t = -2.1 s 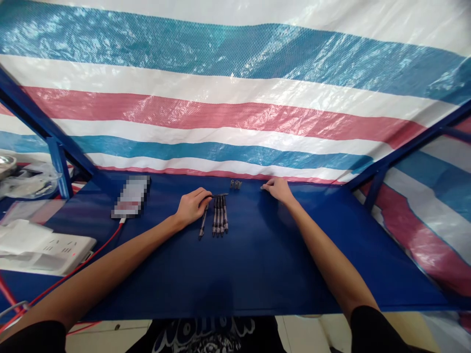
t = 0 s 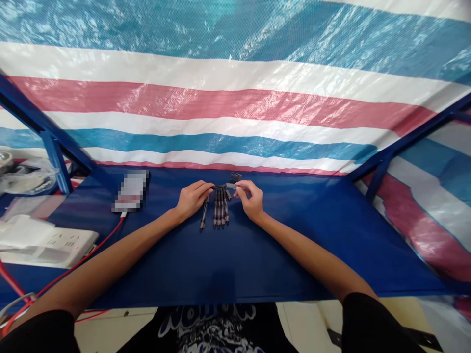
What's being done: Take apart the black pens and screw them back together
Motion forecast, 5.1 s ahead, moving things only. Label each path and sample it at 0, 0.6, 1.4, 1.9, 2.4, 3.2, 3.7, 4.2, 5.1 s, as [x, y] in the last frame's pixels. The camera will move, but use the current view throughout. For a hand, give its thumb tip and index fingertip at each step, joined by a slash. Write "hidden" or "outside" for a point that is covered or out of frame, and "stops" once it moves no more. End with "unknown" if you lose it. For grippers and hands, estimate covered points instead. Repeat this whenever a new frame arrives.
translucent gray pen cap: [230, 185] [229, 186] [227, 187] [227, 188] [226, 189] [226, 190] [225, 190] [222, 186] [220, 185]
right hand: [237, 187]/[235, 185] [237, 186]/[234, 184] [234, 187]/[233, 186] [234, 187]/[232, 187] [234, 187]/[232, 189] [233, 189]/[231, 191] [233, 190]/[230, 189] [232, 194]/[226, 181] [231, 198]/[226, 179]

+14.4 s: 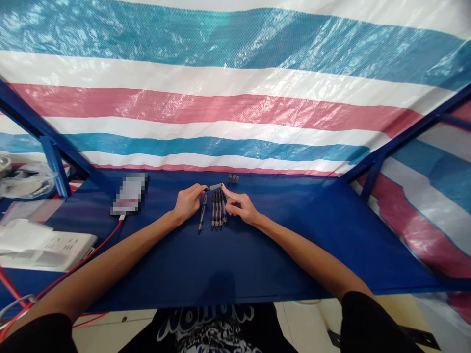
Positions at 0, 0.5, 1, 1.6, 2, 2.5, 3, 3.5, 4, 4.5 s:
black pen: [207, 189] [208, 190] [209, 192] [209, 192] [213, 195] [215, 194] [221, 194] [219, 191] [215, 195] [217, 203]
translucent gray pen cap: [216, 187] [218, 189] [218, 191] [218, 192] [222, 195] [226, 194] [235, 194] [233, 190] [231, 196] [230, 204]
left hand: [201, 191]/[208, 189] [203, 192]/[209, 191] [204, 194]/[210, 192] [204, 194]/[210, 193] [207, 196]/[214, 195] [211, 197]/[213, 193] [218, 193]/[218, 192] [215, 197]/[209, 196] [201, 197]/[200, 200] [202, 205]/[204, 206]
right hand: [225, 206]/[219, 185] [225, 204]/[220, 186] [225, 204]/[220, 190] [224, 204]/[219, 193] [225, 197]/[223, 188] [225, 196]/[222, 194] [230, 193]/[224, 194] [229, 192]/[227, 190] [224, 198]/[224, 198] [221, 204]/[221, 206]

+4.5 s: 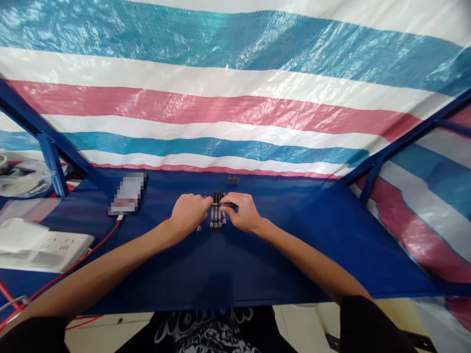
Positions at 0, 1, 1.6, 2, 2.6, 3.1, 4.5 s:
black pen: [216, 204] [213, 198] [214, 199] [213, 198] [197, 192] [196, 212] [193, 217]
black pen: [212, 213] [212, 213] [212, 213] [212, 213] [212, 213] [212, 213] [209, 188]
translucent gray pen cap: [230, 205] [227, 200] [228, 202] [218, 194] [205, 185] [203, 196] hidden
left hand: [201, 205]/[204, 207] [200, 198]/[200, 203] [199, 198]/[202, 201] [201, 197]/[202, 200] [202, 191]/[194, 196] [204, 200]/[195, 206] [210, 190]/[207, 196]
right hand: [221, 205]/[221, 207] [220, 201]/[218, 199] [218, 200]/[222, 209] [218, 200]/[219, 204] [233, 188]/[230, 183] [226, 202]/[222, 193] [231, 200]/[228, 195]

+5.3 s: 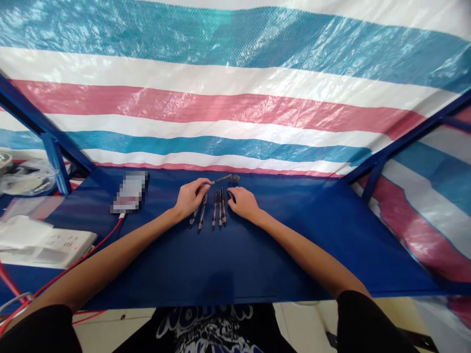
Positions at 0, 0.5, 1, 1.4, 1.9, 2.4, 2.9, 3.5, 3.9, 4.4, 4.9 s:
black pen: [216, 181] [218, 187] [219, 189] [219, 189] [219, 187] [217, 188] [217, 186] [218, 191] [220, 195] [216, 189] [218, 192]
translucent gray pen cap: [231, 195] [237, 188] [237, 191] [237, 190] [240, 189] [236, 188] [236, 189] [232, 192] [230, 197] [232, 189] [229, 195]
left hand: [210, 186]/[211, 185] [208, 188]/[212, 187] [208, 189]/[213, 188] [207, 190]/[212, 189] [206, 188]/[211, 188] [206, 187]/[211, 187] [206, 187]/[210, 187] [206, 190]/[213, 189] [205, 197]/[214, 193] [203, 191]/[211, 189] [204, 192]/[213, 192]
right hand: [232, 198]/[227, 191] [242, 188]/[234, 184] [242, 187]/[234, 183] [235, 191]/[234, 185] [238, 188]/[236, 183] [232, 191]/[233, 184] [240, 188]/[232, 185] [235, 187]/[229, 184] [232, 187]/[224, 188] [224, 186]/[221, 188] [226, 194]/[224, 195]

